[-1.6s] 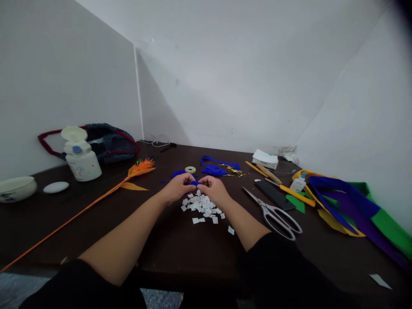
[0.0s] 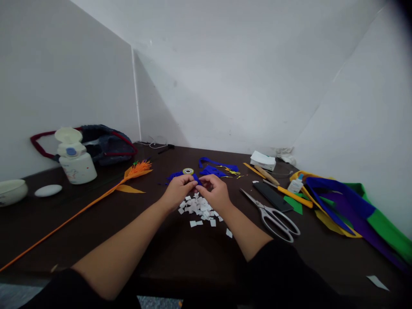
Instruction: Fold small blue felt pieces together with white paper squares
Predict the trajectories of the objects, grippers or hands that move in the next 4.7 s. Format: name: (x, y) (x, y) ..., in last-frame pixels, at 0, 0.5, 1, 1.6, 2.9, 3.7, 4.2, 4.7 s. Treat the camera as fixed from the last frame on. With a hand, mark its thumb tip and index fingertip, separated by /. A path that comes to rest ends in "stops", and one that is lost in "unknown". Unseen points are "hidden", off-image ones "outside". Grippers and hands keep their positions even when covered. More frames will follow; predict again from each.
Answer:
right hand: (199, 187)/(199, 181) (200, 186)/(199, 182) (203, 184)/(200, 184) (203, 183)/(200, 184) (205, 181)/(205, 182) (217, 187)/(219, 188) (201, 186)/(202, 182) (216, 202)/(210, 199)

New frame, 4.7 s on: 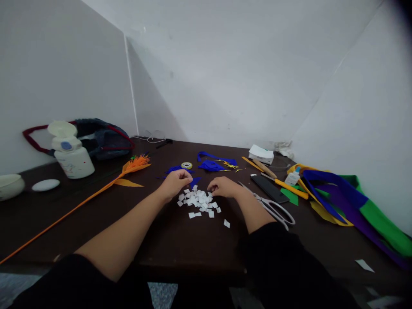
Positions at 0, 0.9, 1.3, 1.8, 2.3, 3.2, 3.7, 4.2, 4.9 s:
blue felt petal piece: (194, 182) (199, 183) (199, 184) (191, 177) (189, 178) (202, 193) (199, 189) stops
small white paper square: hidden hidden hidden hidden (214, 197) (204, 185) (199, 180) (198, 177) (196, 177)
left hand: (193, 180)/(191, 181) (195, 181)/(202, 174) (198, 181)/(202, 177) (186, 173)/(188, 169) (185, 174)/(187, 172) (198, 187)/(206, 182) (199, 182)/(200, 184) (198, 179)/(199, 183) (197, 178)/(195, 182)
right hand: (214, 195)/(208, 192) (204, 180)/(207, 180) (204, 179)/(205, 181) (210, 183)/(207, 182) (217, 198)/(214, 199) (207, 189)/(206, 189) (202, 179)/(203, 178) (201, 177)/(200, 175) (199, 179)/(196, 176)

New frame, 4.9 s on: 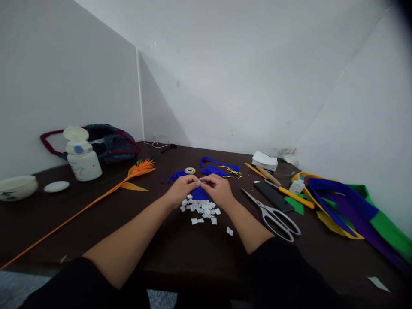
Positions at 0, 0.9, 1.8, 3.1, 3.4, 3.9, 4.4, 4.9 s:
blue felt petal piece: (201, 193) (196, 199) (199, 183) (199, 177) (200, 174) (197, 172) (198, 173) (197, 176)
left hand: (200, 183)/(199, 187) (201, 188)/(199, 191) (198, 183)/(198, 176) (198, 175)/(194, 177) (198, 176)/(194, 178) (199, 178)/(193, 175) (199, 179)/(193, 177) (200, 181)/(199, 179)
right hand: (203, 184)/(200, 181) (199, 191)/(200, 187) (212, 175)/(212, 180) (201, 183)/(201, 183) (203, 181)/(201, 181) (207, 178)/(204, 174) (204, 181)/(202, 179) (203, 181)/(203, 180)

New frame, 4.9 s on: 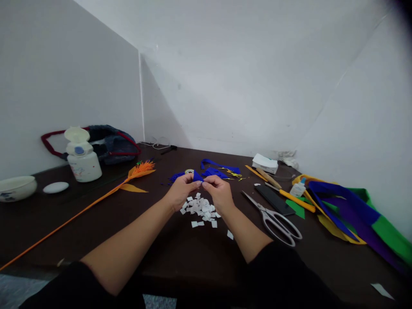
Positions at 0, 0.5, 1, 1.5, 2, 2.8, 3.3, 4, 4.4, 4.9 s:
blue felt petal piece: (198, 179) (199, 180) (202, 181) (202, 182) (201, 192) (200, 188) (197, 184) (195, 185) (194, 182) (198, 182)
left hand: (201, 183)/(200, 182) (201, 183)/(199, 186) (202, 184)/(198, 189) (202, 185)/(198, 190) (201, 183)/(202, 184) (200, 184)/(200, 188) (202, 186)/(203, 187) (202, 188)/(203, 190) (200, 183)/(200, 185) (202, 186)/(203, 184)

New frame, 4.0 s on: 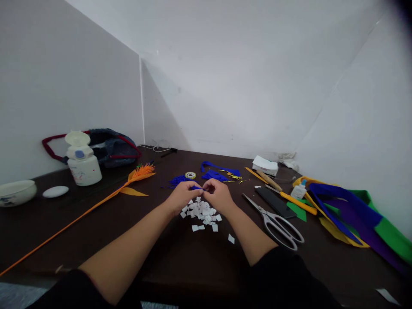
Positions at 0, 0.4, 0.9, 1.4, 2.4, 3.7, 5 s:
left hand: (203, 192)/(203, 193) (200, 186)/(200, 188) (202, 189)/(203, 187) (201, 192)/(204, 188) (202, 189)/(203, 182) (201, 189)/(201, 194) unknown
right hand: (204, 192)/(204, 190) (210, 183)/(205, 180) (206, 187)/(200, 183) (205, 188)/(200, 186) (206, 189)/(204, 188) (204, 192)/(201, 191) (204, 193)/(201, 193)

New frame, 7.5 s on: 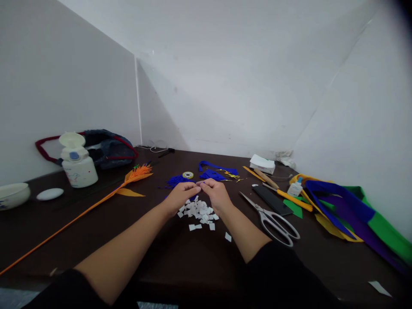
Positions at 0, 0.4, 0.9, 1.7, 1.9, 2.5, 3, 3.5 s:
blue felt petal piece: (194, 195) (199, 195) (198, 196) (200, 194) (199, 195) (199, 196) (169, 198) (169, 200)
right hand: (202, 185)/(199, 185) (202, 184)/(197, 182) (202, 184)/(198, 184) (205, 182)/(202, 184) (203, 185)/(206, 189) (204, 183)/(202, 185) (204, 183)/(206, 188) (210, 178)/(216, 187)

